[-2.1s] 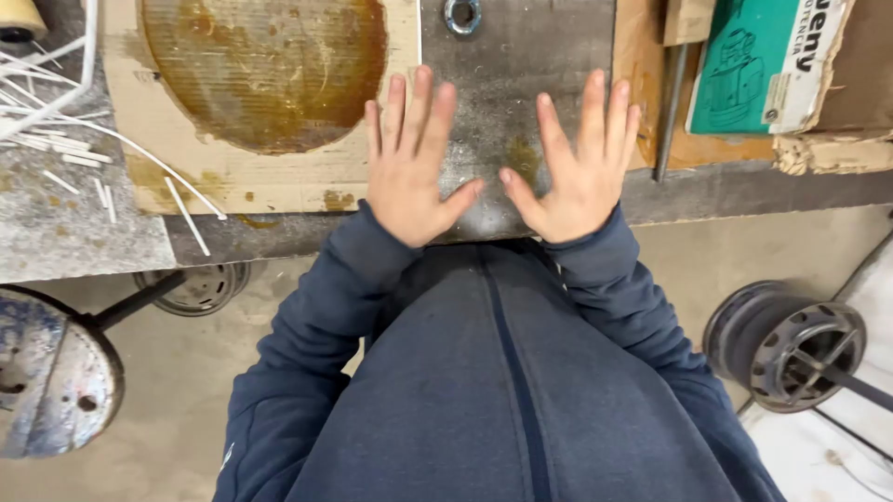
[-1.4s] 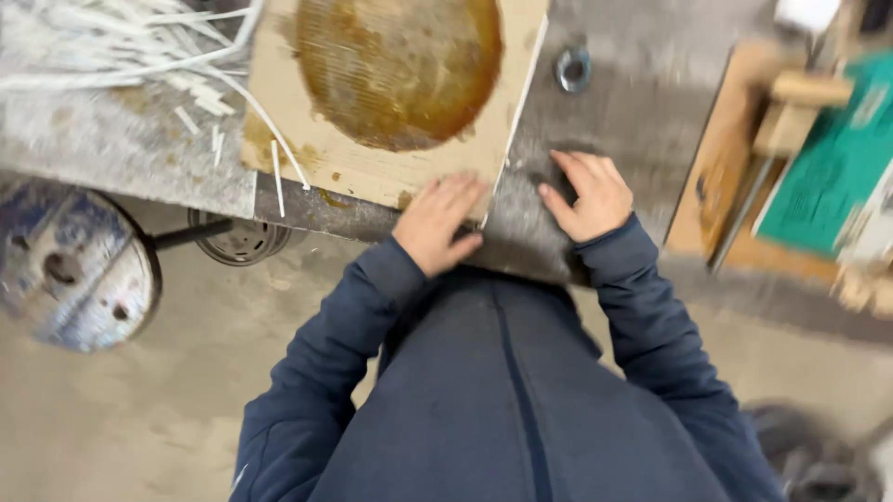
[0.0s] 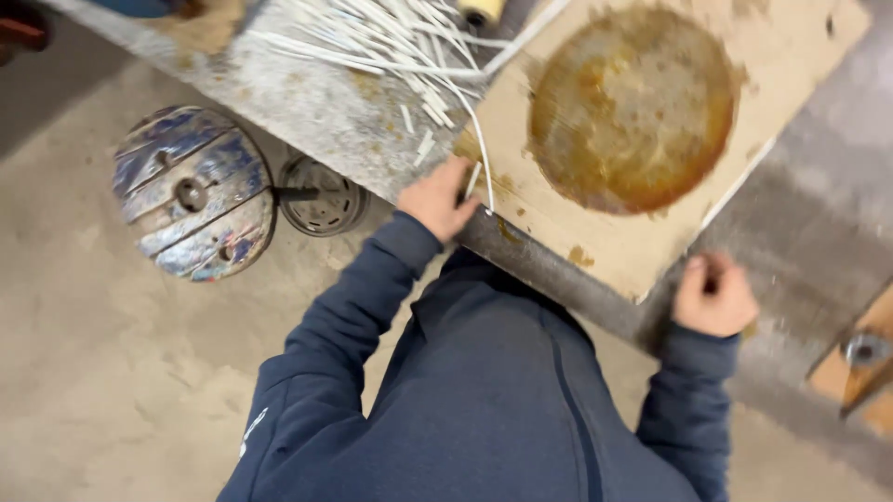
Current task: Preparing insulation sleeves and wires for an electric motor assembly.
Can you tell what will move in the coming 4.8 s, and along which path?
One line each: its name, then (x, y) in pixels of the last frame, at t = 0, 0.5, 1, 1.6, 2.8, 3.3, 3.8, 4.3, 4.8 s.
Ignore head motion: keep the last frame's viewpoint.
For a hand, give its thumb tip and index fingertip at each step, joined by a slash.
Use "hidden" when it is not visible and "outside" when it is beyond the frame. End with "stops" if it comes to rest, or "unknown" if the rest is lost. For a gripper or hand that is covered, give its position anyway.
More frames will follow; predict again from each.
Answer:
stained cardboard sheet: (642, 119) (642, 119) (626, 87) (602, 32) (757, 205) (652, 454) outside outside (670, 497)
left hand: (474, 198)/(467, 162) (471, 143)/(472, 111) (482, 189)/(504, 154) (476, 174)/(489, 134) (419, 155)/(441, 122) (433, 192)/(452, 177) (448, 333)/(472, 339) (555, 383)/(605, 391) (575, 318)/(653, 327)
right hand: (701, 260)/(708, 259) (581, 232)/(585, 221) (618, 234)/(682, 244) (662, 261)/(724, 198) (808, 361)/(813, 351) unknown

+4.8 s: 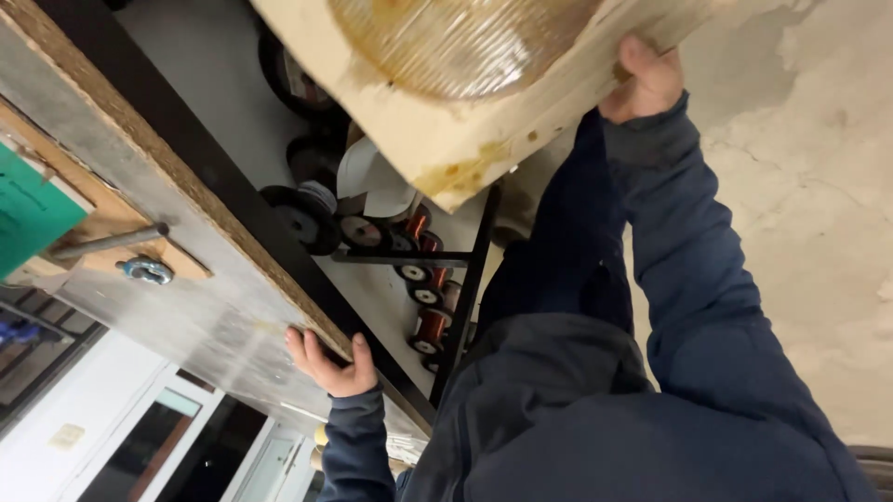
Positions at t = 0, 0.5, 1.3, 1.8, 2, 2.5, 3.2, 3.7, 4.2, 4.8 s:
stained cardboard sheet: (467, 63) outside hidden hidden hidden hidden hidden hidden hidden hidden
brown cardboard tube: (348, 417) (348, 417) (348, 417) (348, 417) (348, 417) (348, 417) (375, 393) (386, 383) (334, 381) (290, 391)
left hand: (356, 337)/(307, 330) (361, 343)/(315, 336) (356, 345)/(313, 337) (385, 308)/(339, 295) (460, 315)/(437, 296) (365, 399)/(353, 398) (371, 387)/(375, 402) (375, 376)/(378, 373) (319, 395)/(330, 394) (314, 393)/(304, 396)
right hand: (629, 47)/outside outside (413, 122)/(414, 111) (599, 94)/(595, 79) (636, 42)/(617, 34) (517, 182)/(511, 174) (534, 168)/(531, 156) (554, 106)/(547, 99) (543, 102)/(547, 107) (567, 46)/(548, 53)

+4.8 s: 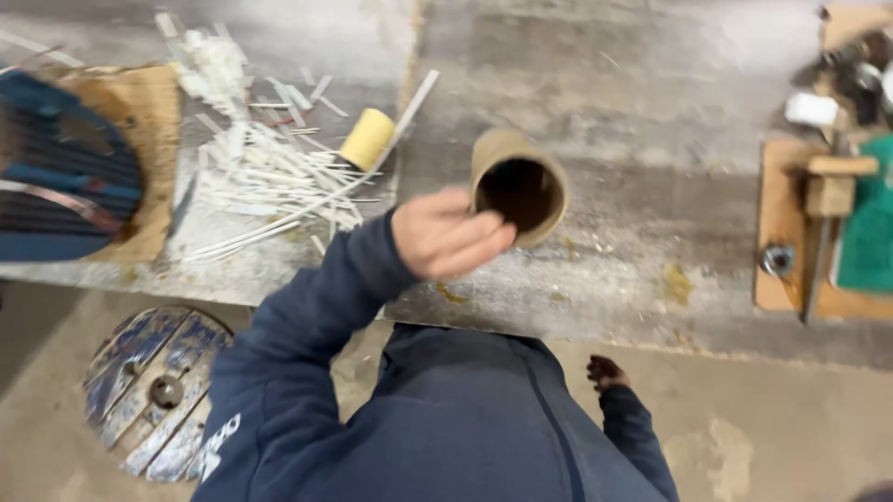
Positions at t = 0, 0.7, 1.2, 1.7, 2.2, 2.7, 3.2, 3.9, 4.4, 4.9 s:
brown cardboard tube: (513, 184) (581, 263) (581, 277) (574, 285) (604, 251) (615, 232) stops
yellow thread spool: (367, 139) (367, 139) (367, 139) (367, 139) (367, 139) (367, 139) (393, 125) (491, 332) (637, 467) (756, 469)
left hand: (491, 223)/(506, 220) (544, 325)/(565, 332) (539, 332)/(563, 336) (536, 341)/(562, 343) (546, 286)/(589, 278) (420, 209)/(409, 149) (382, 149)/(355, 82) (472, 359)/(504, 298) outside/(676, 462) outside/(823, 467)
right hand: (595, 371)/(589, 352) (578, 382)/(583, 371) (575, 393)/(582, 386) (581, 382)/(586, 376) (580, 376)/(573, 363) (571, 348)/(559, 342) (508, 356)/(506, 338) (477, 362)/(571, 317) outside/(670, 500) outside/(807, 485)

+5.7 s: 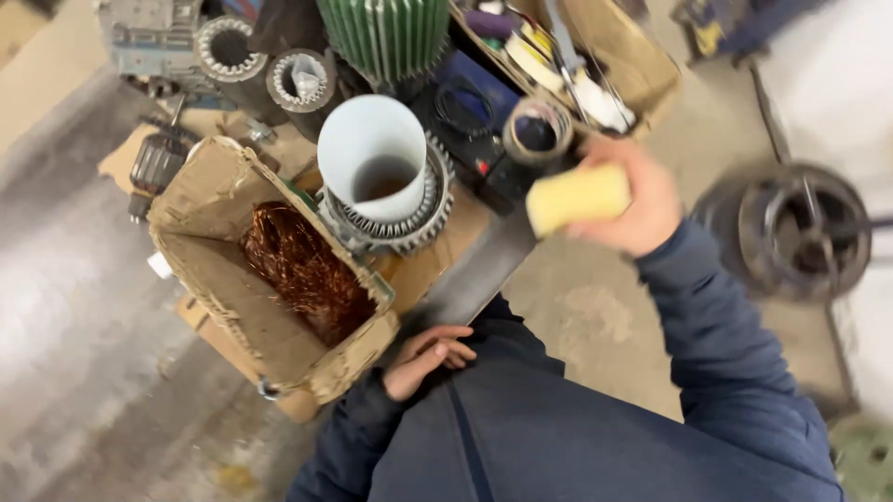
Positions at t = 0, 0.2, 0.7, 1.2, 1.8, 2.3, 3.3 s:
yellow thread spool: (578, 199) outside outside hidden hidden hidden hidden
left hand: (442, 342)/(469, 332) (497, 309)/(504, 290) (486, 337)/(474, 315) (438, 471)/(427, 447) outside outside outside
right hand: (566, 229)/(585, 158) (553, 11)/outside outside (507, 226)/(497, 218) outside outside outside

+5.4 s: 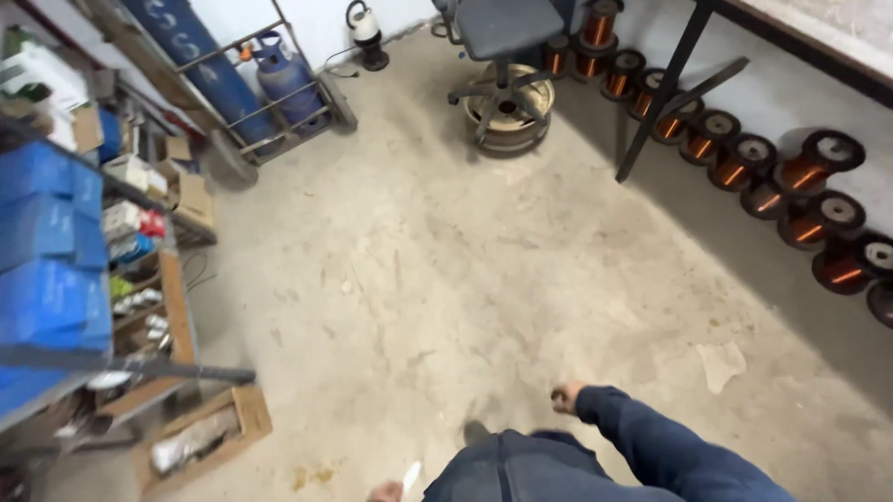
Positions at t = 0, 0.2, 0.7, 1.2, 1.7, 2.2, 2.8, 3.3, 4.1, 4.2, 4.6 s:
long thick white insulation sleeve: (410, 477) (366, 350) (337, 239) (323, 140) (335, 30) outside (411, 5) (436, 0) outside stops
left hand: (398, 454)/(397, 458) (362, 353)/(364, 355) (340, 242)/(338, 238) (323, 137)/(323, 138) (337, 30)/(336, 33) outside outside (434, 0)/(435, 1) outside stops
right hand: (550, 410)/(549, 399) (552, 373)/(556, 367) (456, 194)/(458, 192) (402, 100)/(402, 100) (389, 23)/(391, 26) outside (458, 4)/(462, 10) (462, 10)/(463, 10) outside (477, 2)/(480, 3) (475, 1)/(479, 1)

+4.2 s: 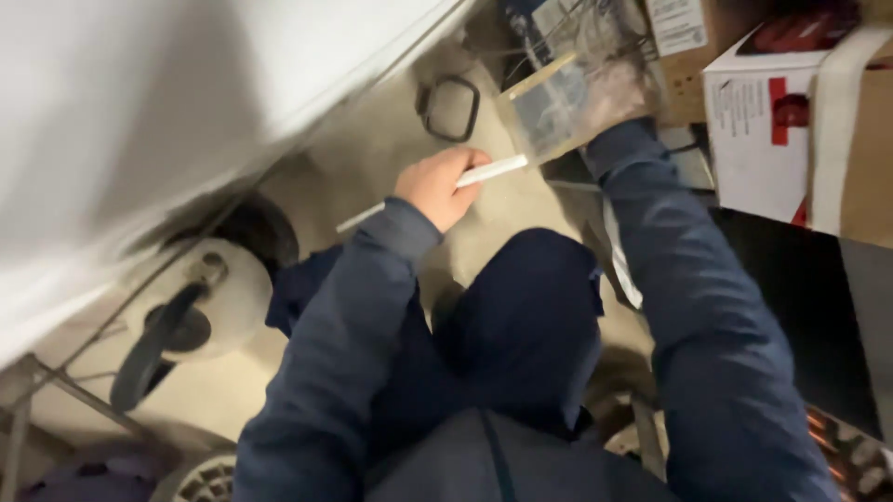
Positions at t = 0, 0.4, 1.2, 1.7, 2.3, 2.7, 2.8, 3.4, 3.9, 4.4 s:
long thick white insulation sleeve: (460, 179) (459, 194) (466, 202) (495, 191) outside outside outside outside outside outside
clear plastic cover: (569, 103) (568, 99) (571, 94) (590, 78) hidden hidden hidden hidden hidden hidden
left hand: (477, 179)/(482, 164) (475, 195)/(483, 181) (481, 207)/(491, 191) (499, 201)/(504, 188) outside/(485, 498) outside outside outside outside outside
right hand: (607, 76)/(612, 71) (603, 71)/(612, 65) (584, 85)/(600, 46) (567, 129)/(576, 98) (521, 459)/(526, 444) outside outside outside outside outside

